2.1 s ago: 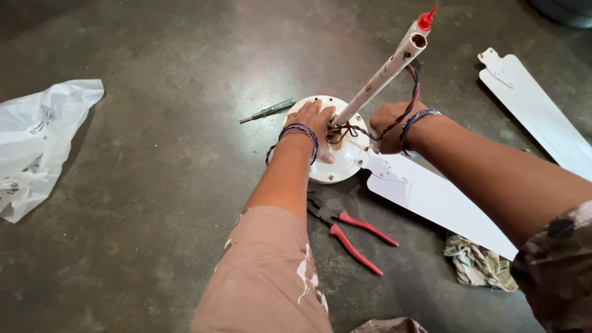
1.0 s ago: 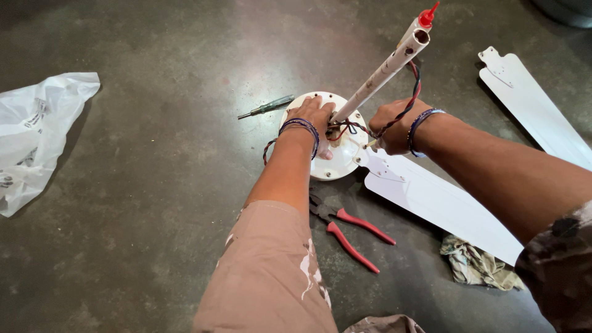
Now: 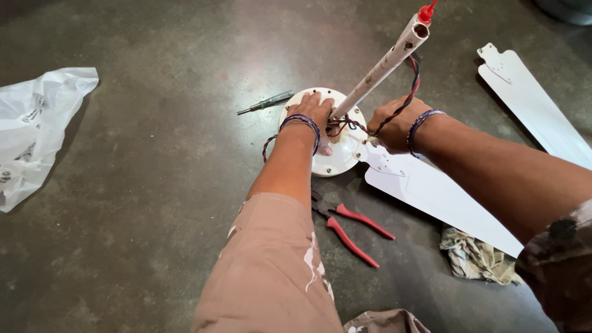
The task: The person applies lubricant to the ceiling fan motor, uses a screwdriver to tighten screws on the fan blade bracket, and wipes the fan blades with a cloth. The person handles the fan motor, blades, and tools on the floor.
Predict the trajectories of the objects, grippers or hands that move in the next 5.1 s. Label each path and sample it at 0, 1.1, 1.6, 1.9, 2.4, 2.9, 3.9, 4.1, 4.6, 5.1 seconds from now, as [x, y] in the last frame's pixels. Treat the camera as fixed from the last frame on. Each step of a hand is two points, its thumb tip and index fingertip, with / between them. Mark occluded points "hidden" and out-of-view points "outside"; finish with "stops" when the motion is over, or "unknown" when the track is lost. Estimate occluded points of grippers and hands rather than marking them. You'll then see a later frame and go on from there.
black-handled screwdriver: [374, 137] [375, 138] [375, 137] [381, 137] [377, 142] [379, 137] [375, 114] [377, 114] [373, 116] [382, 126]
right hand: [385, 140]/[384, 138] [390, 136]/[390, 138] [391, 136]/[392, 138] [391, 140]/[393, 136] [375, 146]/[392, 149] [374, 149]/[389, 137] [363, 115]/[374, 103] [367, 113]/[372, 96] [371, 117]/[367, 87] [395, 120]/[384, 93]

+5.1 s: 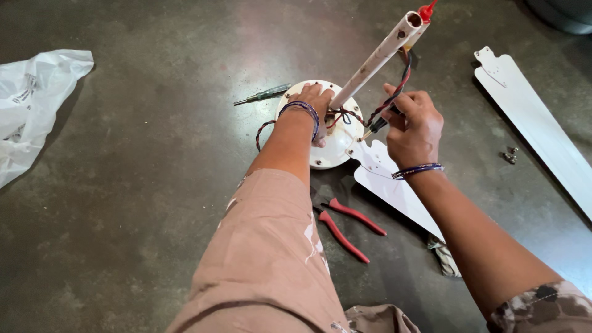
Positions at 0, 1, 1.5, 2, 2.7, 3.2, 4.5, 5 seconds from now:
black-handled screwdriver: [382, 121] [388, 116] [388, 123] [382, 122] [380, 121] [378, 121] [399, 135] [399, 121]
left hand: [320, 148]/[332, 96] [320, 147]/[332, 96] [320, 149]/[331, 96] [318, 149]/[328, 96] [317, 149]/[330, 98] [319, 150]/[331, 98] [327, 146]/[318, 113] [372, 152]/[364, 127]
right hand: [395, 116]/[386, 89] [381, 119]/[390, 103] [393, 117]/[400, 96] [388, 103]/[391, 89] [384, 106]/[392, 90] [397, 113]/[380, 92] [418, 135]/[406, 126] [402, 117]/[391, 98]

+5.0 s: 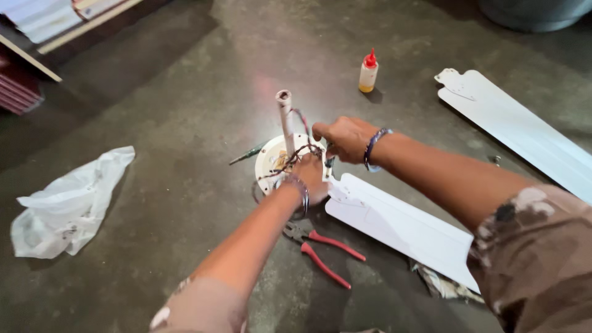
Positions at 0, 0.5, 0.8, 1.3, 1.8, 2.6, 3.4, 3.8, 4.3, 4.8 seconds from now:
black-handled screwdriver: [330, 157] [309, 155] [309, 158] [311, 161] [310, 159] [320, 149] [312, 160] stops
left hand: [328, 185]/[321, 165] [324, 169]/[313, 160] [319, 166]/[309, 163] [325, 165]/[310, 167] [330, 159]/[304, 156] [322, 169]/[314, 161] [315, 169]/[303, 155] [315, 166]/[307, 158] [311, 170]/[307, 161] [307, 164]/[305, 156]
right hand: [332, 153]/[319, 141] [315, 160]/[303, 143] [322, 153]/[309, 142] [347, 188]/[344, 182] [348, 188]/[344, 181] [317, 155]/[307, 139] [317, 162]/[308, 150] [316, 161]/[308, 150] [320, 166]/[306, 150] [321, 164]/[304, 151]

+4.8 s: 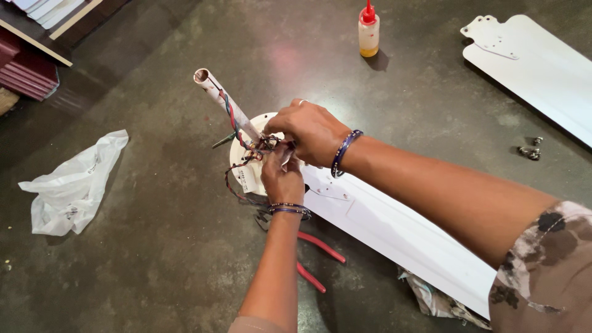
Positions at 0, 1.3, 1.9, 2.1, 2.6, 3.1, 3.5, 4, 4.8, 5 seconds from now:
black-handled screwdriver: [290, 146] [291, 140] [295, 138] [296, 141] [294, 138] [317, 110] [346, 137] [363, 169] stops
small metal screw: hidden hidden hidden hidden hidden [305, 163] [299, 166] [293, 169] [322, 155] [349, 158]
left hand: [287, 147]/[286, 138] [301, 153]/[291, 143] [304, 149]/[294, 137] [301, 147]/[298, 137] [303, 148]/[297, 138] [305, 164]/[299, 148] [302, 168]/[301, 161] [297, 166]/[292, 164] [323, 159]/[321, 149] [345, 156]/[346, 146]
right hand: [291, 149]/[269, 134] [286, 145]/[271, 132] [290, 138]/[287, 126] [295, 140]/[278, 124] [290, 142]/[281, 129] [308, 109]/[317, 96] [360, 129]/[363, 129] [357, 151]/[356, 149] [328, 154]/[331, 155] [349, 155]/[355, 152]

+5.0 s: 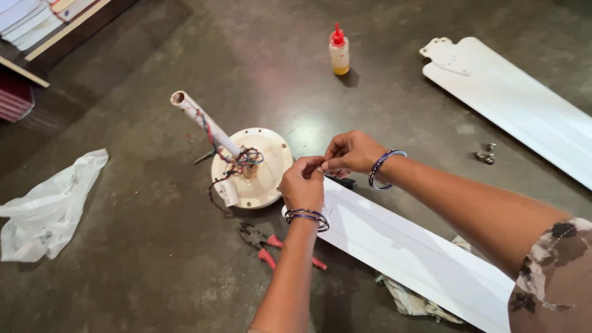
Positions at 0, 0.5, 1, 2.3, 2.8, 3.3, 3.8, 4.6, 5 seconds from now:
black-handled screwdriver: [344, 182] [344, 182] [344, 182] [334, 170] [333, 155] [316, 162] [276, 182] [273, 181] [271, 180]
small metal screw: [323, 169] [433, 161] [486, 153] hidden hidden hidden hidden hidden hidden
left hand: [319, 167]/[320, 158] [428, 161]/[431, 154] [443, 169]/[451, 161] [261, 192]/[272, 186] [249, 182]/[245, 176] [246, 173]/[242, 139] [244, 173]/[246, 145] [247, 175]/[246, 148] [248, 175]/[247, 149]
right hand: [323, 167]/[328, 163] [439, 162]/[446, 161] [494, 164]/[494, 160] [347, 175]/[346, 165] [343, 158]/[352, 153] [312, 164]/[331, 161] [270, 180]/[289, 175] [266, 177]/[285, 175] [264, 176]/[284, 176]

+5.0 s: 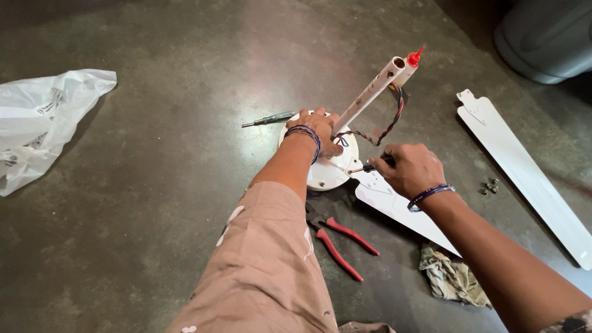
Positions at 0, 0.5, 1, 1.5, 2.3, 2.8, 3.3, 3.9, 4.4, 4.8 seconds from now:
black-handled screwdriver: [373, 166] [371, 172] [371, 163] [370, 166] [361, 168] [363, 169] [362, 171] [359, 167] stops
right hand: [372, 161]/[385, 166] [369, 166]/[381, 169] [377, 164]/[380, 157] [376, 171]/[372, 161] [362, 169]/[375, 163] [365, 173]/[380, 173] [364, 166]/[377, 170] [371, 166]/[373, 165] [369, 169]/[382, 172] [376, 168]/[375, 164]

